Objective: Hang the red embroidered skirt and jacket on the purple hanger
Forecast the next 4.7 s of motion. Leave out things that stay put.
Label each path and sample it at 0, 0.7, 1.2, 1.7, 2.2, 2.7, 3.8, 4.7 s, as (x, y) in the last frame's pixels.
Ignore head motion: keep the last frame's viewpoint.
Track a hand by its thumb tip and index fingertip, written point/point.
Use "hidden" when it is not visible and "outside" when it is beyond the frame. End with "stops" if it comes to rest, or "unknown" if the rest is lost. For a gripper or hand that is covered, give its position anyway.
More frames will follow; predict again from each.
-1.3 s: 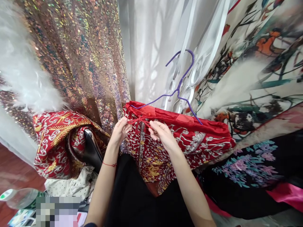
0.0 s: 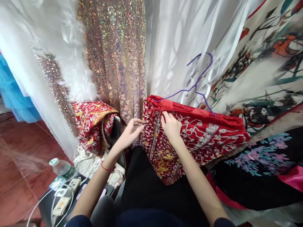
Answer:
red embroidered skirt: (182, 139) (184, 141) (184, 141) (184, 141) (184, 141) (184, 141) (185, 139) (190, 145)
red and gold embroidered jacket: (95, 125) (94, 129) (94, 136) (131, 129) (129, 130) (141, 131) (144, 125) (153, 129)
purple hanger: (196, 87) (196, 87) (196, 87) (196, 87) (196, 87) (196, 87) (197, 86) (188, 84)
left hand: (143, 126)/(141, 122) (87, 150)/(80, 145) (71, 152)/(67, 137) (123, 91)/(122, 93) (128, 81)/(127, 81) (140, 112)/(141, 104) (173, 91)/(162, 100) (187, 87)/(175, 89)
right hand: (162, 117)/(162, 113) (84, 134)/(80, 132) (84, 122)/(90, 120) (142, 96)/(140, 96) (138, 103)/(141, 97) (165, 81)/(163, 83) (217, 98)/(208, 101) (187, 106)/(179, 103)

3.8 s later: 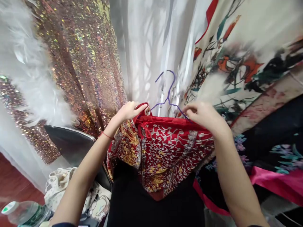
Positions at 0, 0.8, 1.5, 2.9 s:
red embroidered skirt: (168, 150) (176, 156) (169, 157) (167, 155)
red and gold embroidered jacket: (125, 142) (137, 149) (126, 149) (129, 141)
purple hanger: (168, 100) (161, 98) (165, 98) (165, 98)
left hand: (147, 106)/(139, 115) (156, 103)/(147, 105) (142, 101)/(133, 106) (125, 117)/(121, 114)
right hand: (185, 110)/(179, 114) (160, 121)/(155, 116) (177, 125)/(178, 125) (176, 127)/(174, 124)

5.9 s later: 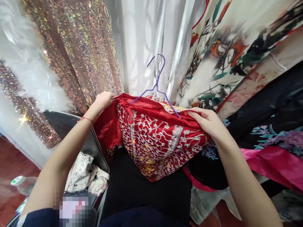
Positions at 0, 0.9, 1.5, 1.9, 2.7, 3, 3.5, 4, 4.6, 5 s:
red embroidered skirt: (155, 140) (156, 141) (139, 140) stops
red and gold embroidered jacket: (111, 123) (182, 119) (157, 125) (157, 134) (157, 136) (157, 132) (157, 133) (157, 135) (158, 134) (154, 131)
right hand: (187, 112)/(183, 115) (235, 112)/(237, 132) (190, 140)/(182, 140) (188, 112)/(187, 120) (188, 129)/(192, 121) (183, 112)/(185, 113) (173, 120)/(173, 106) (145, 121)/(149, 118) (143, 104)/(146, 105) (156, 98)/(155, 96)

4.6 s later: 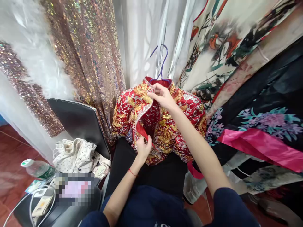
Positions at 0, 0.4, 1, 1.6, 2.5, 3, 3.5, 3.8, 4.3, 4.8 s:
red and gold embroidered jacket: (159, 120) (155, 118) (160, 115) (162, 114) stops
left hand: (149, 137)/(149, 141) (159, 137)/(159, 138) (147, 142)/(147, 145) (146, 145)/(147, 146) (148, 148)/(147, 148) (149, 145)/(147, 147) (150, 144)/(147, 149) (150, 145)/(149, 150) (150, 144)/(148, 150) (151, 146)/(150, 150)
right hand: (147, 91)/(148, 92) (158, 86)/(157, 85) (153, 146)/(154, 149) (153, 147)/(152, 147) (151, 146)/(152, 152) (149, 147)/(150, 148) stops

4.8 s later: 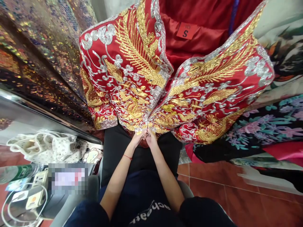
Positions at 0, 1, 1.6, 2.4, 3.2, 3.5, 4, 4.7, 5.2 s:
red and gold embroidered jacket: (166, 85) (163, 87) (164, 85) (164, 89) (163, 90) (163, 93) (167, 91) (161, 89) (164, 92)
left hand: (147, 131)/(145, 134) (144, 128)/(143, 128) (143, 128)/(144, 130) (143, 128)/(141, 133) (146, 130)/(143, 135) (153, 114)/(150, 117) (158, 99)/(157, 107) (154, 98)/(148, 107) (132, 35)/(127, 33)

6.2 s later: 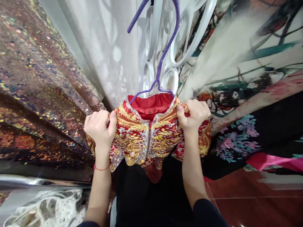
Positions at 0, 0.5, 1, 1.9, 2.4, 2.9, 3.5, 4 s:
red and gold embroidered jacket: (149, 132) (155, 134) (154, 140) (151, 142) (153, 141) (155, 140) (156, 139) (154, 136)
left hand: (113, 112)/(108, 124) (113, 114)/(110, 127) (112, 116)/(109, 128) (112, 118)/(111, 127) (113, 119)/(113, 126) (114, 126)/(115, 128) (114, 127)/(115, 128) (117, 131)/(112, 122)
right hand: (179, 105)/(186, 114) (179, 105)/(184, 113) (176, 107)/(183, 115) (176, 106)/(181, 114) (181, 113)/(184, 111) (151, 136)/(150, 132) (159, 131)/(153, 133) (154, 137)/(151, 142)

